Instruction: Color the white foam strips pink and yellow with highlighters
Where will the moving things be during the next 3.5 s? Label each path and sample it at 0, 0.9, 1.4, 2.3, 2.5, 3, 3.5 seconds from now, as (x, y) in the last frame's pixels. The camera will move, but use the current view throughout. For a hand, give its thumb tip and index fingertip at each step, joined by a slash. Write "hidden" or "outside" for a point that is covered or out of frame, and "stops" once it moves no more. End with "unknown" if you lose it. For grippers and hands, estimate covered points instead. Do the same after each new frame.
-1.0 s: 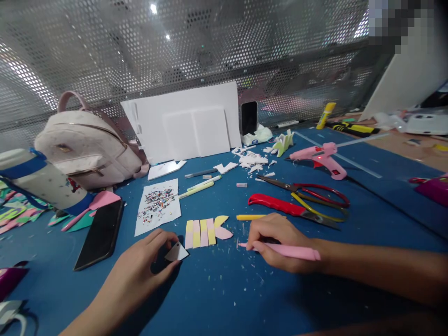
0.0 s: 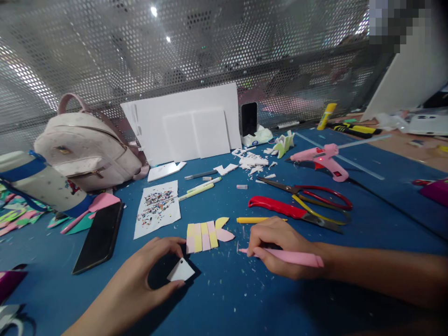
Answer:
pink highlighter: (286, 256) (282, 237) (281, 234) (279, 233) (279, 232) (280, 234) (279, 236)
white foam fish head piece: (181, 272) (233, 292) (238, 280) (233, 274) stops
left hand: (180, 276)/(182, 257) (220, 295)/(237, 277) (236, 283)/(239, 267) (191, 241)/(193, 213) (188, 241)/(191, 216) (189, 249)/(189, 221) (195, 262)/(190, 217)
right hand: (255, 248)/(254, 259) (253, 228)/(251, 234) (253, 227)/(252, 236) (253, 227)/(253, 236) (253, 227)/(254, 236) (253, 229)/(253, 239) (250, 232)/(249, 238)

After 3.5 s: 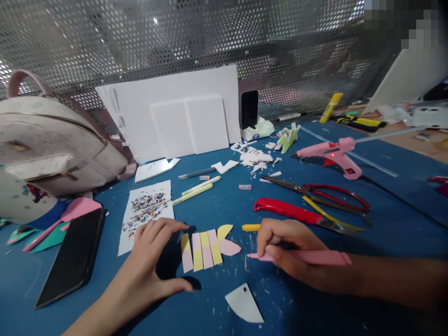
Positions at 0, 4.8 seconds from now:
pink highlighter: (303, 257) (288, 255)
right hand: (265, 249)/(264, 258) (253, 255)/(277, 267)

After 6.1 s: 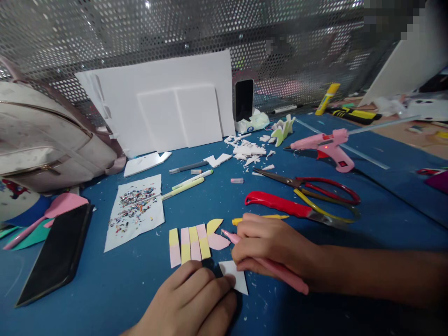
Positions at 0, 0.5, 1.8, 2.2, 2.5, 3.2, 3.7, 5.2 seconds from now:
pink highlighter: (267, 264) (266, 270) (264, 270) (265, 267) (265, 262) (268, 267) (269, 278) (274, 274)
left hand: (230, 298)/(239, 294) (223, 300)/(238, 294) (222, 300)/(236, 294) (223, 305)/(237, 295) (223, 304)/(236, 295) (223, 308)/(239, 296) (226, 306)/(247, 292) (224, 309)/(245, 295)
right hand: (236, 258)/(241, 267) (238, 264)/(241, 270) (238, 254)/(240, 265) (238, 251)/(239, 260) (237, 252)/(238, 256) (239, 255)/(238, 263) (244, 263)/(239, 267) (247, 266)/(239, 264)

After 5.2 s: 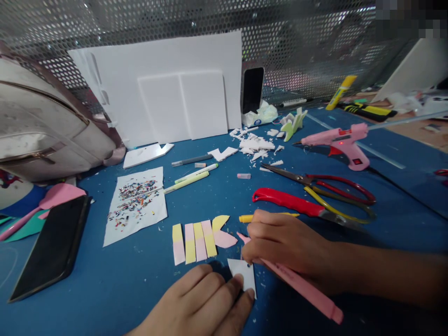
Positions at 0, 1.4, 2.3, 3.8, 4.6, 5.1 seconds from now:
pink highlighter: (288, 277) (280, 266) (280, 271) (276, 274) (286, 261) (291, 258)
left hand: (234, 312)/(255, 297) (238, 321)/(254, 296) (238, 309)/(257, 296) (236, 311)/(255, 294) (238, 314)/(254, 294) (233, 276)/(239, 275)
right hand: (258, 267)/(248, 264) (258, 257)/(253, 265) (255, 255)/(251, 266) (251, 262)/(248, 268) (265, 255)/(263, 260) (262, 246)/(263, 253)

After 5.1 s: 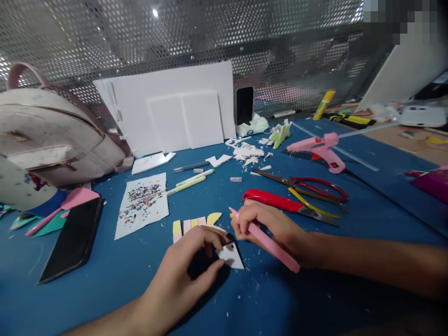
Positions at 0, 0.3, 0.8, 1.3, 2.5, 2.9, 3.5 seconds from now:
pink highlighter: (265, 240) (268, 240) (264, 240) (264, 240) (264, 253) stops
white foam fish head piece: (232, 256) (235, 255) (227, 253) (235, 247) (229, 261) stops
left hand: (220, 257)/(224, 254) (238, 254)/(228, 232) (227, 242)/(219, 227) (225, 242)/(221, 232) (221, 244)/(214, 243) unknown
right hand: (244, 233)/(243, 237) (246, 234)/(247, 235) (243, 232)/(243, 238) (244, 235)/(242, 236) (235, 257)/(237, 247) stops

